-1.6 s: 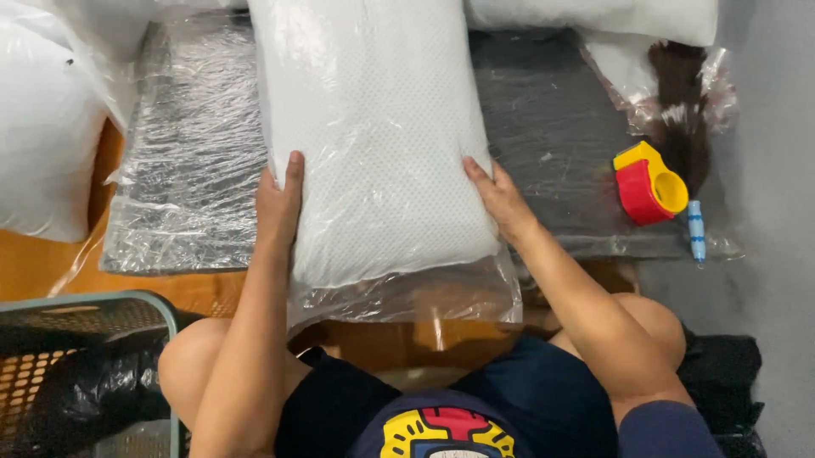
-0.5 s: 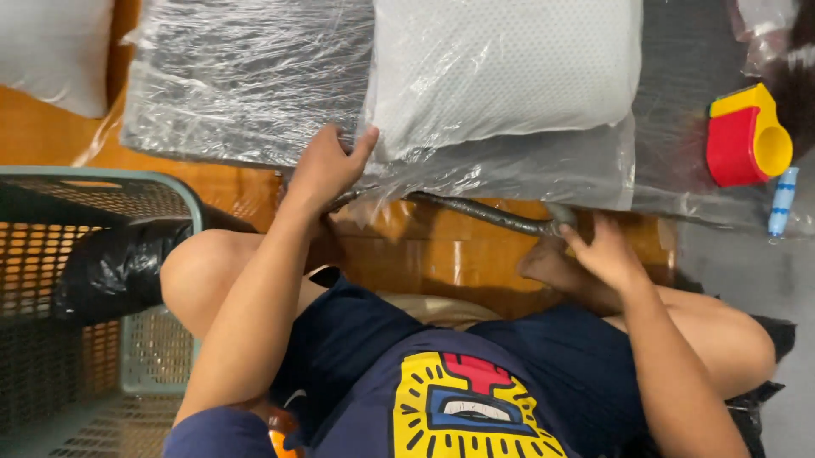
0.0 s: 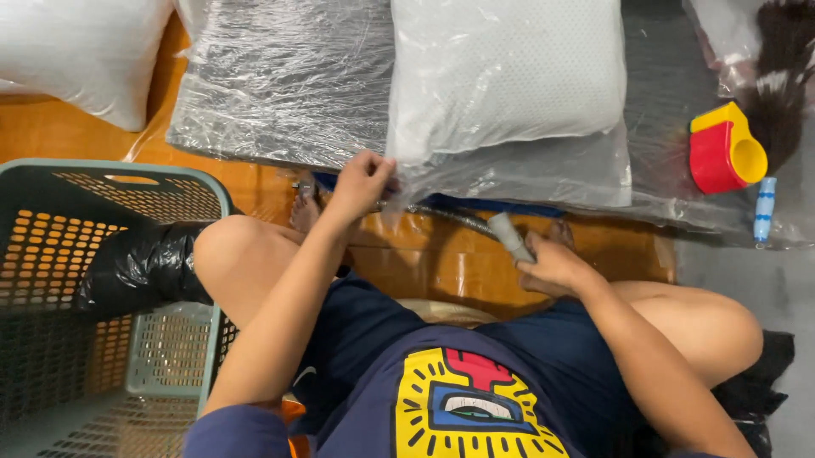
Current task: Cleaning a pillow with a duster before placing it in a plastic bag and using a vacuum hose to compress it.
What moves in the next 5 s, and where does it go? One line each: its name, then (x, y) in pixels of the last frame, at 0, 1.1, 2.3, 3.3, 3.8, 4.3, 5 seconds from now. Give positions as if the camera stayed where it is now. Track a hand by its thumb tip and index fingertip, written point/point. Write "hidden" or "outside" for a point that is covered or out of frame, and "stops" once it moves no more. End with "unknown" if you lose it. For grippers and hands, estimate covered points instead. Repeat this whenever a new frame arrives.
vacuum hose with grey nozzle: (514, 243) (426, 239) (428, 233) (432, 239) (430, 238) (428, 238) (431, 230)
left hand: (394, 161)/(392, 171) (400, 204)/(390, 210) (407, 211)/(397, 212) (424, 217)/(406, 207) (426, 215)/(404, 205) (429, 217)/(415, 211) (410, 211)/(402, 217)
right hand: (517, 266)/(527, 248) (422, 260)/(433, 240) (425, 244)/(434, 227) (444, 198)/(438, 202) (447, 227)/(448, 223) (422, 239)/(426, 233) (426, 230)/(437, 220)

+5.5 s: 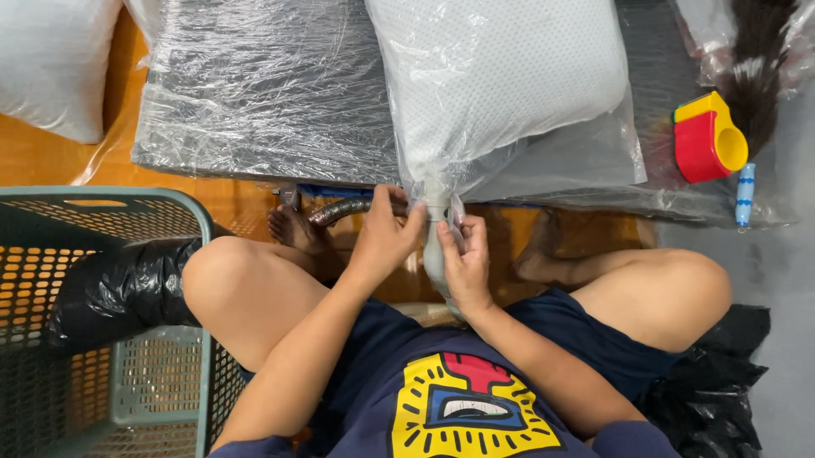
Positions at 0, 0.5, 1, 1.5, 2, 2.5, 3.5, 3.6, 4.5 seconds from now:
white pillow in clear plastic bag: (503, 76) (505, 69) (506, 76) (510, 74) (510, 68) (509, 61) (506, 43) (502, 42) (495, 68)
vacuum hose with grey nozzle: (436, 225) (443, 211) (437, 203) (430, 198) (434, 202) (432, 210) (432, 213) (431, 215) (420, 234)
left hand: (420, 207)/(403, 199) (439, 184)/(422, 179) (449, 204)/(443, 212) (414, 190)/(424, 202) (414, 199)/(422, 205) (414, 203)/(412, 194) (426, 87)/(415, 126) (426, 87)/(411, 125) (226, 222)/(247, 222)
right hand: (437, 225)/(449, 226) (470, 198)/(464, 202) (461, 216)/(458, 220) (442, 234)/(450, 238) (463, 158)/(420, 178) (413, 195)/(388, 191) (407, 181)/(421, 202) (411, 178)/(421, 202) (400, 192)/(415, 205)

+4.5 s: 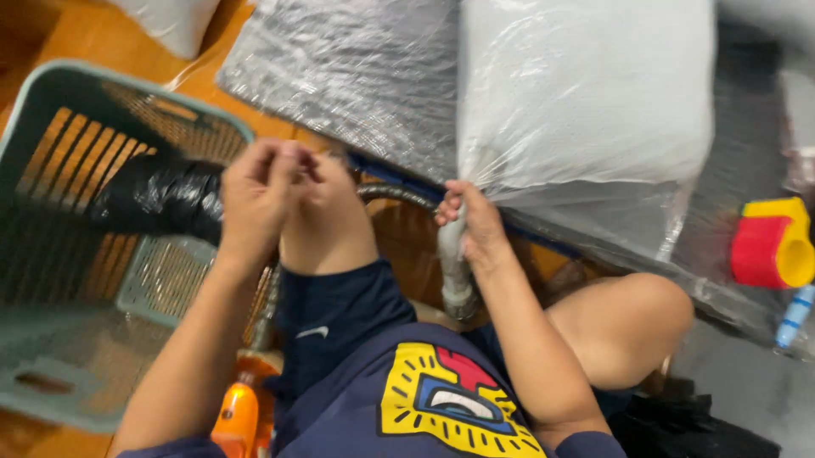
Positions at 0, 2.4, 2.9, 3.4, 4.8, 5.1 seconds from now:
white pillow in clear plastic bag: (583, 92) (584, 108) (583, 126) (588, 127) (571, 135) (569, 137)
vacuum hose with grey nozzle: (455, 226) (457, 236) (458, 240) (455, 245) (448, 255) (447, 256)
right hand: (450, 181)/(460, 198) (452, 187)/(466, 208) (450, 197)/(462, 219) (450, 204)/(460, 219) (442, 232)/(430, 238) (442, 232)/(432, 237)

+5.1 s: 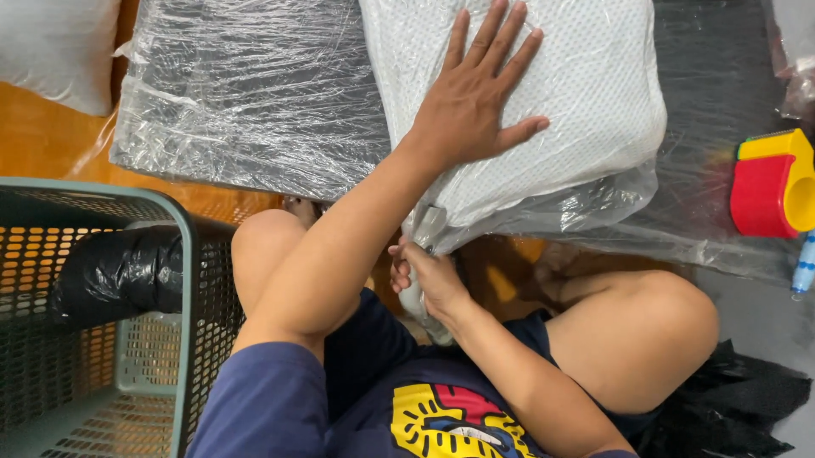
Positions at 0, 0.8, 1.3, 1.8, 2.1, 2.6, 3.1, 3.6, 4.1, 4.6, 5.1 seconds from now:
white pillow in clear plastic bag: (522, 102) (520, 105) (516, 98) (510, 85) (510, 94) (508, 95) (497, 100) (486, 95) (470, 76) (483, 78) (488, 49)
vacuum hose with grey nozzle: (414, 270) (415, 270) (415, 273) (405, 279) (410, 281) (410, 288) (406, 291) (409, 301) (405, 295) (409, 306) (413, 281)
left hand: (550, 115)/(540, 27) (547, 117)/(540, 35) (541, 120)/(535, 40) (539, 31)/outside (539, 11)/outside (535, 30)/outside unknown
right hand: (401, 245)/(392, 252) (403, 253)/(394, 254) (401, 252)/(392, 257) (393, 256)/(385, 267) (389, 266)/(390, 272) (387, 271)/(390, 276) (387, 267)/(388, 282) (392, 263)/(391, 283) (390, 267)/(386, 287) (399, 287)/(394, 286) (395, 267)/(391, 277)

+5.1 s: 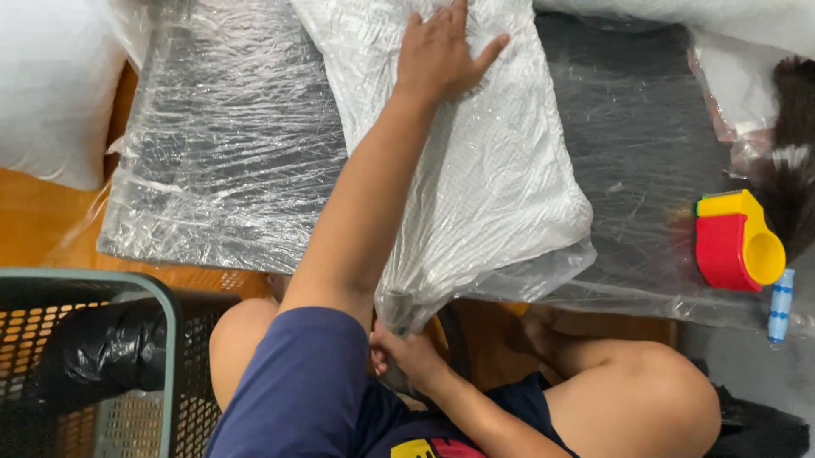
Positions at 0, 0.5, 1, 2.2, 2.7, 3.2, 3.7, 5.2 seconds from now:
white pillow in clear plastic bag: (452, 134) (446, 130) (442, 129) (438, 128) (436, 129) (438, 130) (438, 129) hidden
left hand: (507, 40)/outside (491, 48)/outside (471, 58)/(424, 1) stops

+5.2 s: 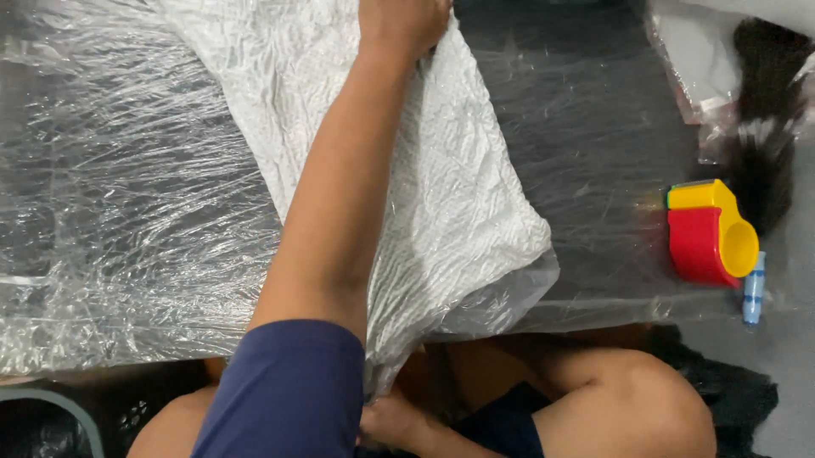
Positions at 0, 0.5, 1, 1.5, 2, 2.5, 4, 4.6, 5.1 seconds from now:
white pillow in clear plastic bag: hidden (373, 139) (377, 139) (399, 154) (406, 169) (405, 171) (391, 132) stops
vacuum hose with grey nozzle: hidden (362, 392) (364, 389) (365, 385) (368, 382) (366, 380) stops

